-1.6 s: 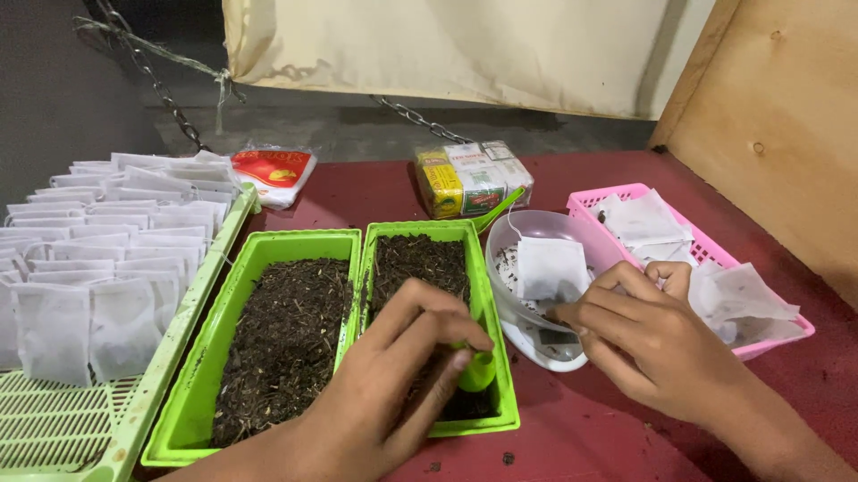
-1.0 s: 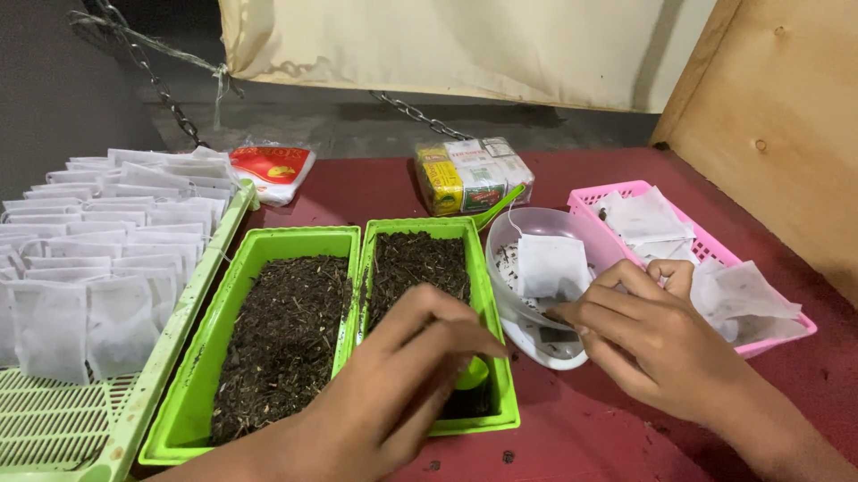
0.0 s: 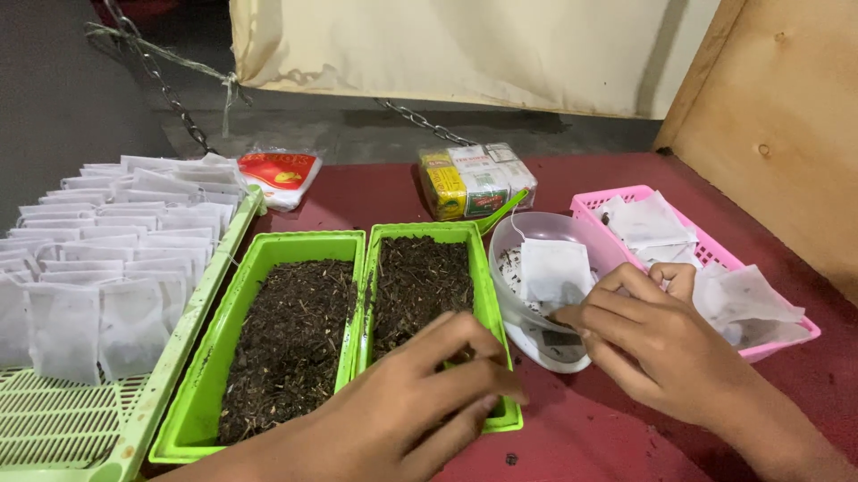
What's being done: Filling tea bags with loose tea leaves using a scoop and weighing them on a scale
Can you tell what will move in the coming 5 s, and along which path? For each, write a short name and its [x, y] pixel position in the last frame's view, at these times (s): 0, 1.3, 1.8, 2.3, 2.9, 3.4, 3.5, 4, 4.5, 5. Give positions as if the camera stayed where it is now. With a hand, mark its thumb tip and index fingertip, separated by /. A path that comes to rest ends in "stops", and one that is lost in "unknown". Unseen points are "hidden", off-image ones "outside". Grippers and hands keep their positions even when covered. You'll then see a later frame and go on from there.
green plastic scoop: hidden [487, 382] [475, 342] [465, 342] [468, 348] [465, 343] [466, 343] [469, 346] stops
left hand: [496, 400]/[524, 392] [499, 401]/[506, 379] [488, 351]/[485, 359] [471, 329]/[487, 329] [476, 335]/[483, 339] [473, 333]/[480, 337] [473, 332]/[478, 339] [479, 343]/[479, 347] [478, 342]/[480, 349] [482, 347]/[477, 358]
right hand: [580, 330]/[560, 325] [600, 319]/[597, 335] [592, 319]/[602, 341] [586, 322]/[601, 334] [584, 316]/[557, 324] [579, 325]/[560, 321] [579, 331]/[567, 320] [624, 336]/[560, 320] [626, 348]/[560, 319] [640, 350]/[561, 318]

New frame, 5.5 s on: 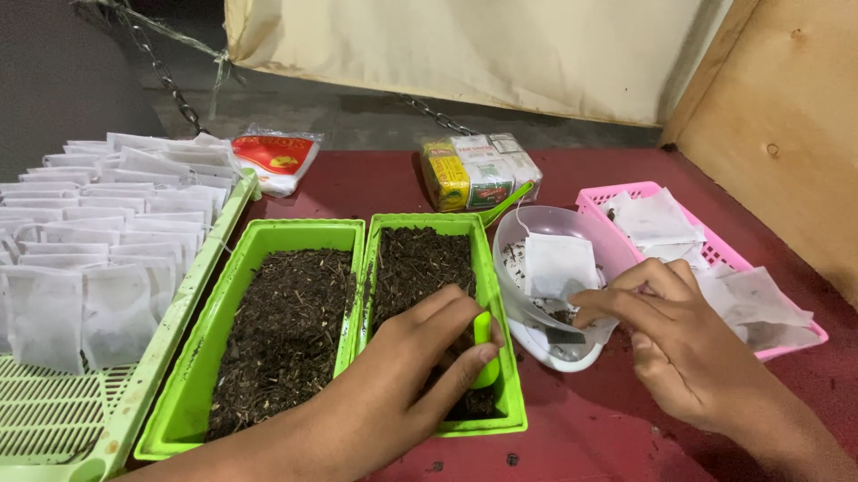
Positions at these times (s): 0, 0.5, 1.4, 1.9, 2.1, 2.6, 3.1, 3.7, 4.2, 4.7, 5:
left hand: [494, 344]/[474, 361] [496, 351]/[476, 362] [499, 351]/[472, 368] [499, 353]/[470, 368] [498, 354]/[475, 368] [500, 354]/[477, 369] [499, 356]/[467, 374] [500, 356]/[467, 371] [499, 357]/[463, 375] [502, 361]/[475, 374] [502, 364]/[480, 374]
right hand: [626, 340]/[571, 303] [633, 340]/[565, 308] [647, 328]/[570, 303] [646, 326]/[564, 309] [672, 345]/[568, 322] [715, 335]/[607, 329] [705, 341]/[613, 304] [692, 313]/[619, 280] [689, 334]/[613, 270] [723, 339]/[616, 292] [725, 336]/[614, 281]

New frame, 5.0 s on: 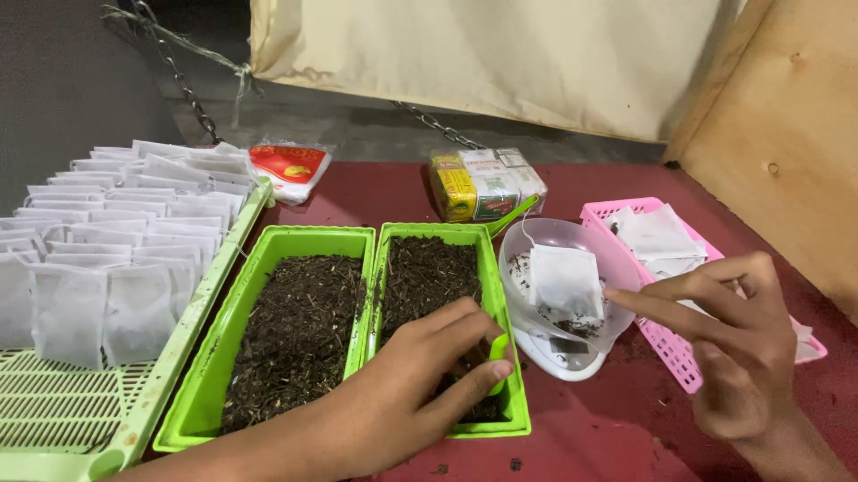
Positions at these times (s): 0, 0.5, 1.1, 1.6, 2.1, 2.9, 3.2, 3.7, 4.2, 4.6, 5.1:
left hand: [509, 365]/[488, 375] [511, 366]/[493, 378] [511, 369]/[493, 375] [510, 368]/[497, 375] [512, 369]/[501, 372] [511, 372]/[502, 368] [512, 372]/[502, 370] stops
right hand: [720, 343]/[616, 290] [687, 316]/[614, 286] [690, 347]/[598, 289] [708, 346]/[603, 289] [691, 319]/[606, 294] [665, 343]/[589, 299] [668, 340]/[586, 306] [667, 339]/[589, 299] [669, 334]/[597, 295] [673, 322]/[596, 297] [675, 325]/[598, 287]

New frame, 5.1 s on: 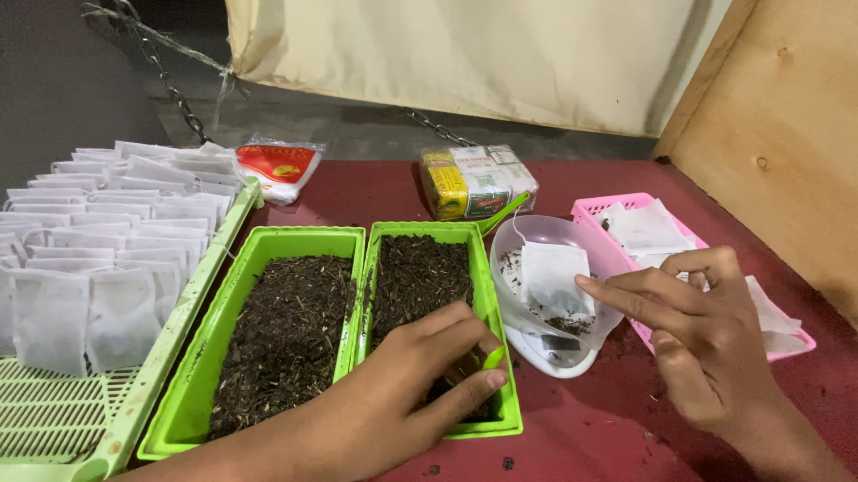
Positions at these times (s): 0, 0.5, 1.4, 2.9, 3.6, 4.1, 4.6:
right hand: [663, 322]/[586, 285] [667, 335]/[583, 295] [670, 316]/[586, 295] [677, 302]/[607, 286] [681, 320]/[605, 283] [689, 304]/[611, 284] [683, 309]/[608, 283]

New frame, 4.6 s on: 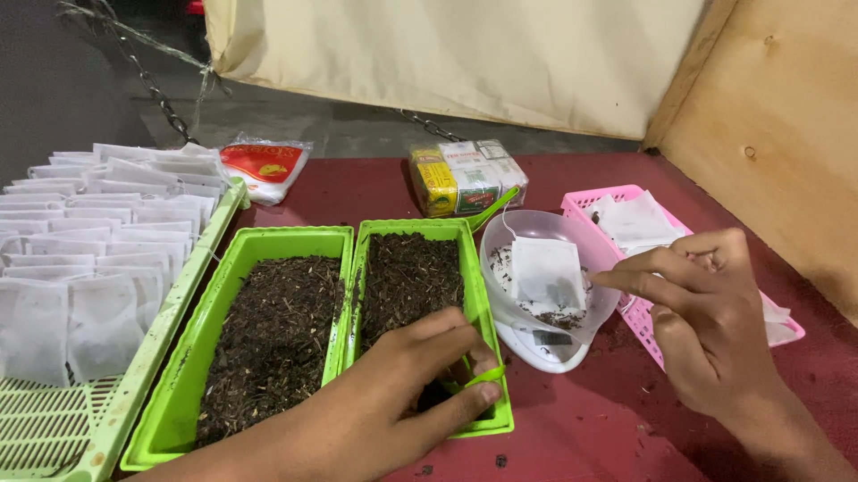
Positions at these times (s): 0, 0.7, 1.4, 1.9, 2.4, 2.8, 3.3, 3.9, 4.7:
green plastic scoop: [480, 379] [469, 356] [472, 352] [475, 354] [477, 358] [478, 361] [478, 363] [479, 366] [473, 393]
left hand: [497, 387]/[489, 383] [488, 364]/[460, 387] [486, 365]/[466, 386] [488, 370]/[464, 389] [490, 374]/[466, 388] [492, 377]/[468, 392] [491, 378]/[479, 391] [494, 381]/[481, 394] [505, 374]/[512, 371]
right hand: [672, 302]/[596, 277] [667, 303]/[590, 282] [672, 305]/[594, 274] [689, 329]/[595, 262] [683, 290]/[607, 260] [678, 318]/[602, 260] [688, 327]/[593, 269] [665, 289]/[601, 259] [569, 322]/[565, 281]

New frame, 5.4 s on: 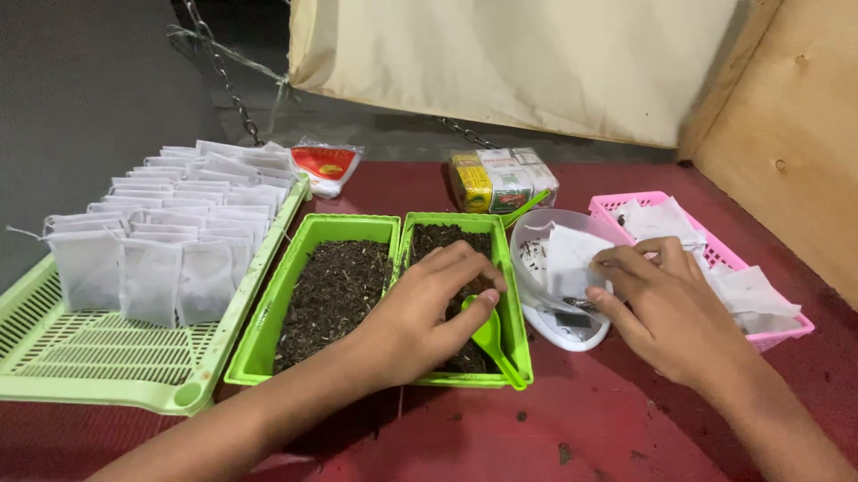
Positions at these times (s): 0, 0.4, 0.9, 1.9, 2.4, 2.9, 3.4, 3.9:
white filled tea bag: [579, 262] [544, 263] [310, 234] [62, 272] [75, 278] [91, 289] hidden hidden
left hand: [495, 295]/[498, 295] [441, 293]/[436, 256] [299, 221]/[318, 209] [14, 282]/[24, 277] [56, 296]/[52, 278] [57, 199]/outside [605, 218]/[600, 213] [679, 247]/[673, 223]
right hand: [590, 296]/[596, 280] [586, 287]/[574, 260] [358, 230]/[364, 196] [120, 273]/[109, 261] [295, 158]/[272, 152] [604, 201]/[610, 190] [722, 263]/[693, 226] [722, 240]/[721, 244]

